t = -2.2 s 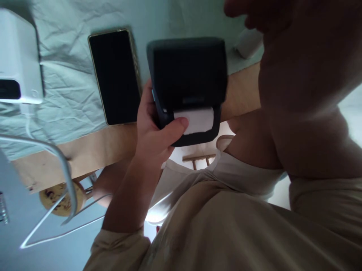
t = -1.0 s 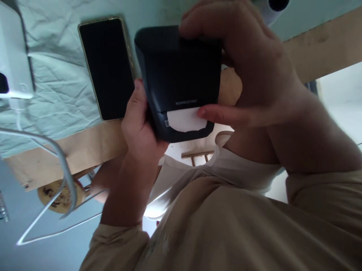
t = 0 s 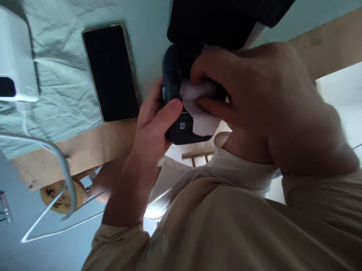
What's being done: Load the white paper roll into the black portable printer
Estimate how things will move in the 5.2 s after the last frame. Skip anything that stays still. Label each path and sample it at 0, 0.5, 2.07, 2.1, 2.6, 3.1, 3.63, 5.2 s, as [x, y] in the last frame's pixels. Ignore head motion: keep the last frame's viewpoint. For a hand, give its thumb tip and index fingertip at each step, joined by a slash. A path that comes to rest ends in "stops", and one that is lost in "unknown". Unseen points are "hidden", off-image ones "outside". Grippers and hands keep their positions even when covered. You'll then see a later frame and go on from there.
black portable printer: [189, 92] [175, 88] [181, 88] [181, 88] [178, 88] [184, 88] [179, 86] [188, 90]
white paper roll with narrow core: [197, 92] hidden [234, 52] stops
white paper roll with wide core: [256, 33] [256, 33] hidden hidden [175, 84] [193, 117] [193, 117] [192, 87]
left hand: [177, 94]/[183, 80] [145, 84]/[158, 77] [157, 84]/[168, 78] [158, 84]/[169, 76] [184, 109]/[163, 84] [187, 113]/[166, 75] [165, 91]/[167, 74] [174, 89]/[181, 76]

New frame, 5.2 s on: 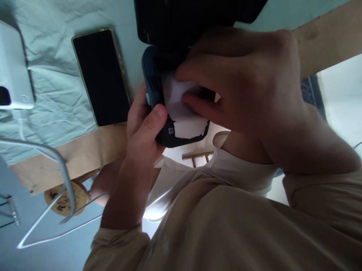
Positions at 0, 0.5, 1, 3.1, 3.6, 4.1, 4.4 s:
black portable printer: [176, 94] [180, 96] [171, 92] [172, 93] [165, 94] [171, 94] [170, 93]
white paper roll with narrow core: [220, 54] [220, 54] [220, 54] [178, 64] [161, 87] [170, 89] [182, 122]
white paper roll with wide core: [182, 90] hidden hidden [257, 11] stops
left hand: [160, 94]/[170, 80] [157, 106]/[163, 78] [137, 88]/[152, 83] [149, 93]/[155, 79] [145, 104]/[151, 84] [173, 115]/[155, 86] [174, 117]/[152, 81]

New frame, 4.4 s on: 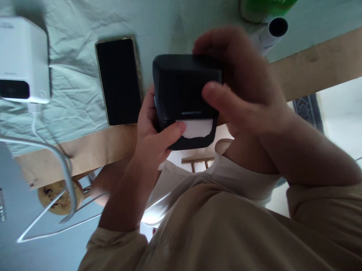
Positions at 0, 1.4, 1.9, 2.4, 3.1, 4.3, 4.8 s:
black portable printer: [187, 99] [190, 98] [195, 101] [177, 96] [183, 97] [184, 97] [186, 99]
white paper roll with narrow core: [195, 127] [195, 92] [198, 97] [252, 40] [232, 71] [228, 52] [228, 52]
white paper roll with wide core: [268, 38] [268, 38] [268, 38] [268, 38] [268, 38] [263, 38] [242, 50]
left hand: [188, 122]/[169, 87] [149, 88]/[179, 89] [170, 91]/[190, 89] [145, 83]/[170, 98] [152, 85]/[171, 98] [144, 89]/[172, 91] [154, 90]/[172, 86]

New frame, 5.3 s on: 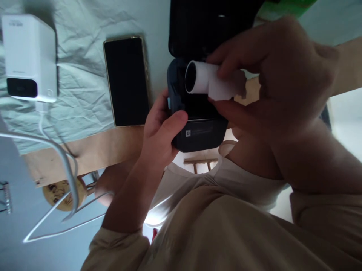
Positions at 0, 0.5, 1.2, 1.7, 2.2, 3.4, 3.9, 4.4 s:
white paper roll with wide core: [214, 80] [197, 101] [199, 126] [198, 147] [200, 143] [206, 98] [254, 84] [298, 16]
left hand: [188, 105]/[185, 91] [187, 114]/[183, 97] [190, 122]/[178, 96] [170, 117]/[183, 102] [153, 92]/[181, 100] [175, 103]/[181, 100] [182, 105]/[189, 98] [160, 101]/[170, 100]
right hand: [220, 92]/[210, 81] [197, 146]/[197, 125] [219, 119]/[207, 91] [202, 132]/[198, 62] [204, 120]/[198, 56] [213, 86]/[204, 83] [260, 106]/[236, 53] [267, 50]/[278, 15]

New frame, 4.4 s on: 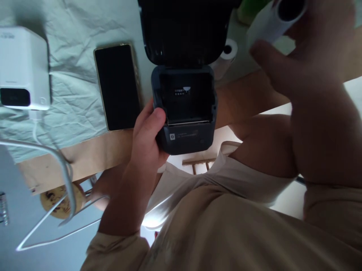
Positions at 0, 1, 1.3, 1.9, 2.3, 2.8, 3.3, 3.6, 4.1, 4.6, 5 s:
black portable printer: [184, 107] [183, 107] [186, 107] [181, 107] [186, 108] [185, 108] [202, 99] [199, 86] [197, 87] [197, 89] [196, 92]
white paper roll with narrow core: [225, 57] [265, 23] [214, 72] [184, 105] [188, 104] [193, 137] [216, 128] [207, 116] [203, 117] [203, 117] [203, 121]
white paper roll with wide core: [276, 21] hidden hidden [272, 32] stops
smartphone in clear case: [118, 87] [118, 87] [118, 87] [118, 87] [118, 87] [118, 87] [118, 87] [119, 85] [123, 90] [126, 95] [126, 94]
left hand: [149, 105]/[160, 104] [148, 99]/[169, 107] [160, 103]/[172, 98] [156, 104]/[169, 98] [186, 127]/[171, 94] [160, 114]/[172, 95] [165, 102]/[168, 94] [135, 103]/[107, 63] [141, 112]/[109, 57] [139, 117]/[100, 71] [144, 133]/[102, 70]
right hand: [250, 53]/[258, 20] [250, 42]/outside [210, 96]/[185, 47] [192, 126]/[188, 124] unknown

